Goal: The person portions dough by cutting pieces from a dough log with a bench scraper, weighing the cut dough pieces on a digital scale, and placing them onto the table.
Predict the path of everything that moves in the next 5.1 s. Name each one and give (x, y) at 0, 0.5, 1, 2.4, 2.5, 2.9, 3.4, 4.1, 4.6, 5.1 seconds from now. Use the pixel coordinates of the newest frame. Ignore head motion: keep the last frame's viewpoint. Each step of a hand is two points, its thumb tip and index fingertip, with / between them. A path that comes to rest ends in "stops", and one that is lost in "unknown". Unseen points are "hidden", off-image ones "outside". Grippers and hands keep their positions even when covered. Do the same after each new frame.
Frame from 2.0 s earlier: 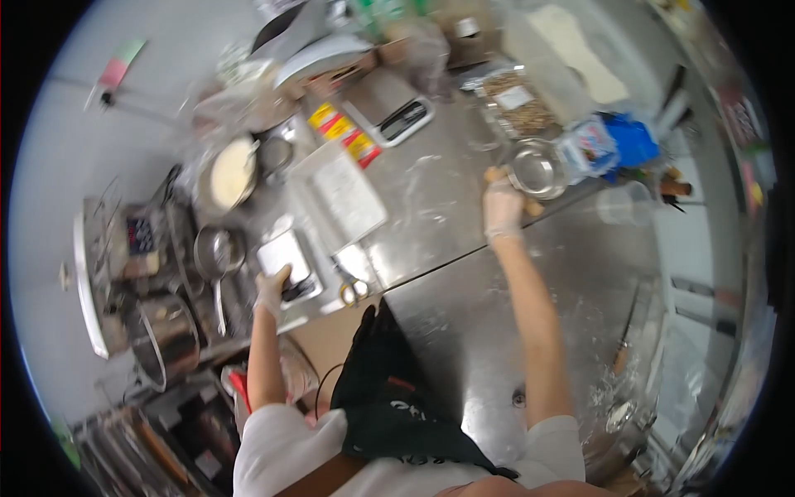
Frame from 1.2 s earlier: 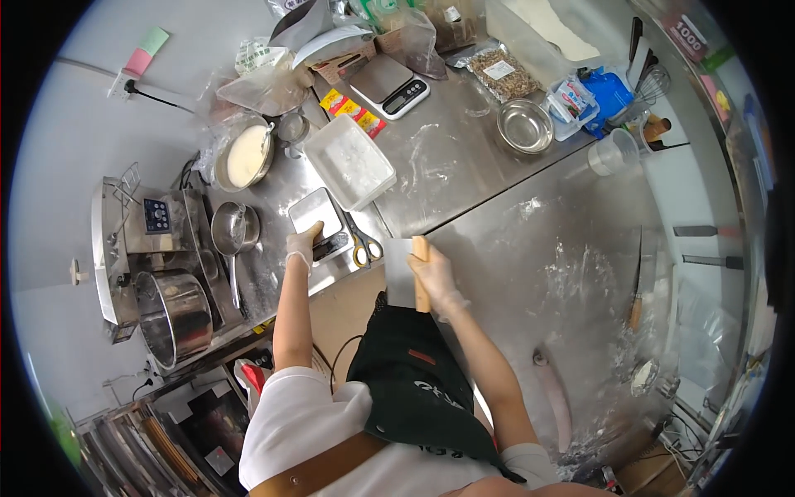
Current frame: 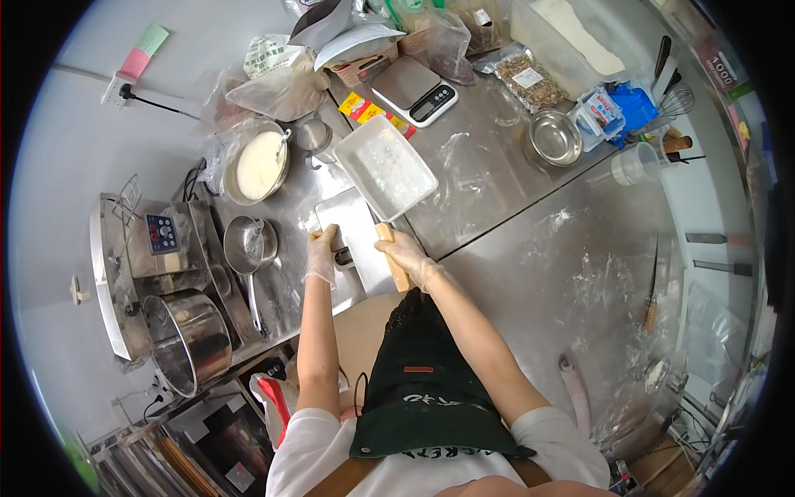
small silver digital scale: (342, 224) (356, 273) (550, 299) (557, 300) stops
bench scraper with wooden handle: (381, 261) (430, 309) (518, 416) (511, 425) (507, 427) (508, 433) (514, 425) (519, 431) (505, 443) (508, 434)
long purple dough log: (578, 396) (578, 396) (578, 396) (581, 408) (581, 407) (573, 405) (568, 398) (565, 402) (571, 412) (573, 410)
left hand: (335, 225)/(328, 232) (332, 275)/(327, 253) (545, 286)/(551, 265) (548, 371)/(574, 365) (550, 368)/(571, 365) (537, 368)/(566, 362) (547, 384)/(576, 381) (538, 385)/(566, 386) (560, 411)/(584, 412) (559, 411)/(585, 411)
right hand: (376, 247)/(375, 242) (430, 302)/(429, 291) (528, 420)/(531, 416) (511, 428)/(514, 431) (505, 430)/(509, 433) (505, 437)/(506, 440) (506, 430)/(502, 432) (510, 436)/(508, 436) (497, 446)/(493, 446) (498, 439)/(498, 437)

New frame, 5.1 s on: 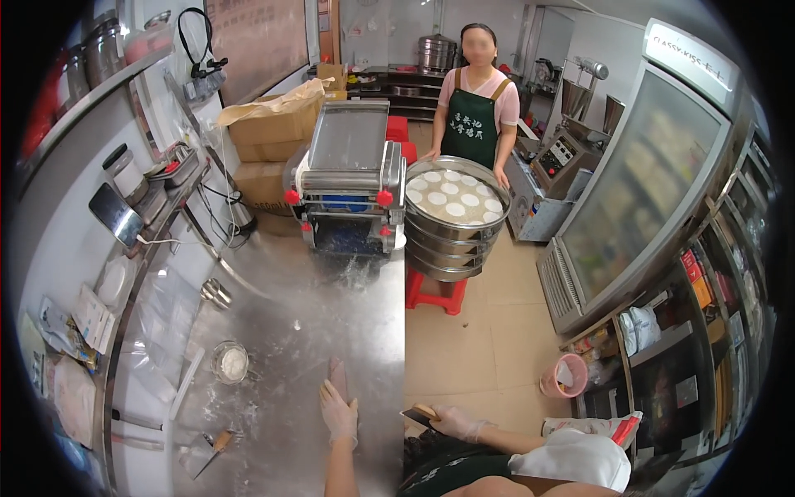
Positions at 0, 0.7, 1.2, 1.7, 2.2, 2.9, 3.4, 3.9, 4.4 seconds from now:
bench scraper with wooden handle: (419, 415) (374, 450) (383, 471) (378, 467) (346, 486) (377, 491) (349, 474) (366, 471) (372, 488)
long purple dough log: (338, 398) (340, 425) (339, 430) (339, 446) stops
round purple dough piece: hidden hidden hidden hidden hidden hidden (351, 489) outside outside
left hand: (354, 400)/(326, 383) (355, 480)/(327, 472) (371, 485)/(338, 480) outside outside (320, 462)/(307, 458) (364, 490)/(338, 483) outside outside
right hand: (431, 421)/(431, 414) (384, 455)/(384, 448) (388, 457)/(389, 452) (388, 468)/(378, 459) (357, 486)/(346, 481) (362, 486)/(360, 481) (358, 476)/(355, 468) (373, 472)/(368, 463) (387, 483)/(377, 481)

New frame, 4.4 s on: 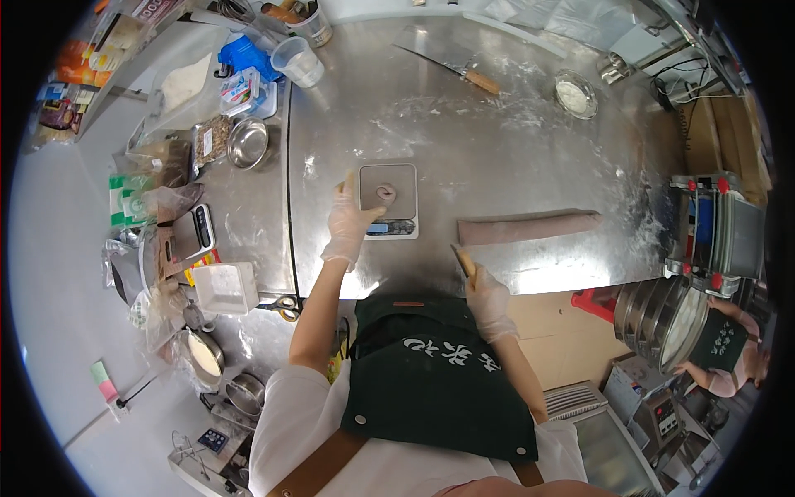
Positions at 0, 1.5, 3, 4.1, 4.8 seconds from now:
bench scraper with wooden handle: (463, 262) (455, 265) (451, 249) (453, 265) (456, 265)
round purple dough piece: (386, 194) (386, 194) (439, 242) (389, 189) (389, 189)
left hand: (376, 208)/(350, 175) (373, 206)/(353, 183) (444, 254)/(442, 227) (365, 202)/(331, 184) (330, 209)/(318, 199)
right hand: (472, 278)/(475, 267) (466, 276)/(469, 275) (460, 265)/(462, 267) (463, 276)/(467, 277) (464, 277)/(469, 276)

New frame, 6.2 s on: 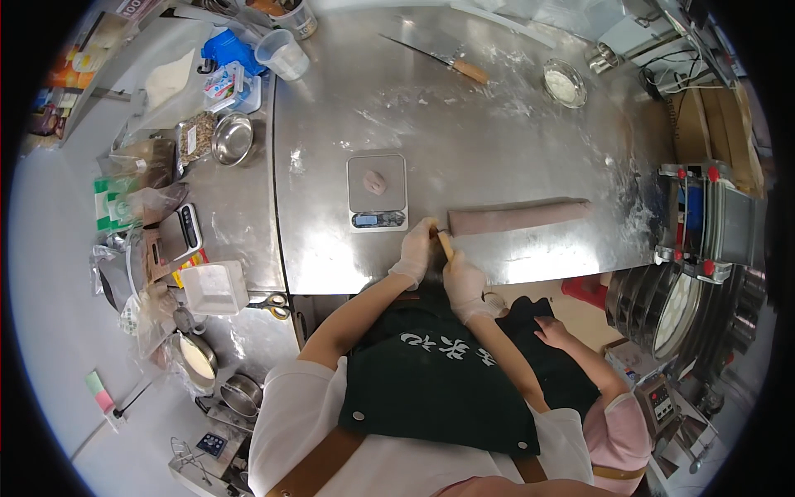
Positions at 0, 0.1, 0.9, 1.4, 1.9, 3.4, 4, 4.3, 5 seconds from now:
bench scraper with wooden handle: (443, 246) (458, 251) (473, 268) (481, 264) (475, 263) (478, 224) (473, 245) stops
round purple dough piece: (375, 181) (375, 181) (375, 181) (375, 181) (378, 185) (432, 136) stops
round purple dough piece: hidden hidden hidden hidden hidden (459, 226) (374, 186) stops
left hand: (435, 237)/(432, 220) (418, 220)/(416, 212) (315, 200)/(312, 191) (337, 186)/(326, 177) (388, 192)/(380, 163) (458, 225)/(460, 205) (386, 196)/(368, 174) (444, 237)/(445, 221) (447, 240)/(450, 221)
right hand: (449, 260)/(456, 260) (460, 263)/(468, 264) (478, 280)/(484, 275) (485, 275)/(491, 271) (479, 277)/(487, 272) (479, 237)/(488, 240) (476, 257)/(485, 254) stops

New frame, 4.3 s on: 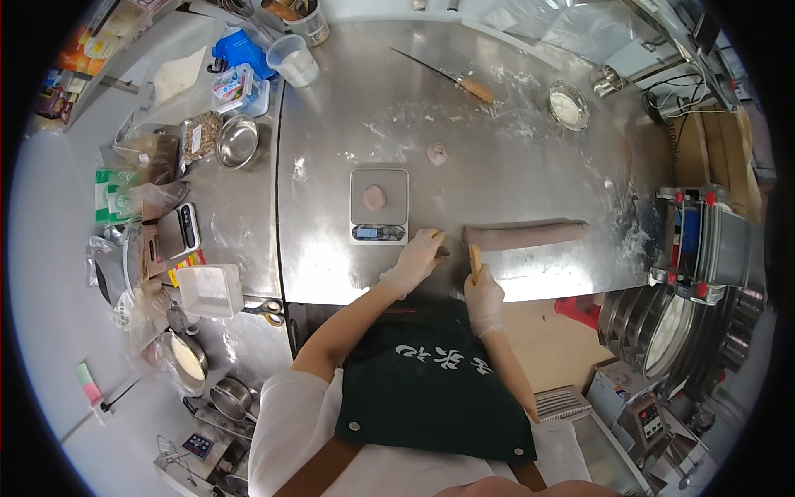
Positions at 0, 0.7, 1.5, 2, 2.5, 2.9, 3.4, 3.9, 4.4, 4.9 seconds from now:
bench scraper with wooden handle: (472, 261) (471, 261) (462, 263) (451, 256) (460, 255) (451, 266) (448, 269) (448, 271) (449, 273) (495, 270)
round purple dough piece: (374, 198) (374, 198) (438, 237) (433, 246) (434, 244) (377, 199) (379, 198) (379, 198) (383, 194) (425, 173)
left hand: (444, 254)/(446, 239) (446, 257)/(451, 239) (442, 250)/(436, 222) (439, 256)/(435, 234) (430, 247)/(431, 229) (382, 211)/(367, 175) (333, 215)/(314, 198) (331, 215)/(314, 198) (393, 206)/(379, 174) (456, 171)/(466, 138)
right hand: (472, 276)/(479, 275) (472, 273)/(478, 272) (463, 279)/(470, 275) (453, 271)/(458, 271) (461, 270)/(469, 266) (458, 281)/(465, 283) (455, 281)/(461, 283) unknown

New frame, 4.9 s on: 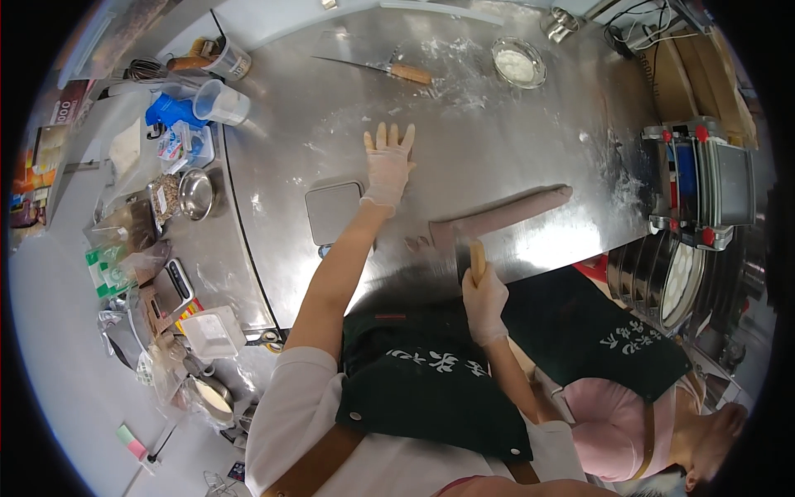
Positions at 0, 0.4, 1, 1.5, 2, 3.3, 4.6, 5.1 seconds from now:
bench scraper with wooden handle: (471, 260) (455, 251) (451, 231) (478, 252) (453, 265) (420, 255) (436, 271) (437, 268)
round purple dough piece: (375, 175) (407, 148) stops
round purple dough piece: hidden hidden hidden (392, 218) (336, 217) stops
left hand: (411, 162)/(411, 126) (491, 200)/(484, 158) (440, 214)/(426, 186) (408, 233)/(395, 209) (415, 254)/(407, 231) (411, 245)/(402, 221) (292, 247)/(284, 235) (290, 248)/(280, 235)
right hand: (470, 271)/(476, 271) (456, 251)/(460, 251) (453, 243)/(459, 245) (478, 265)/(485, 260) (457, 276)/(464, 273) (429, 271)/(433, 270) (445, 281)/(450, 281) (445, 281)/(451, 280)

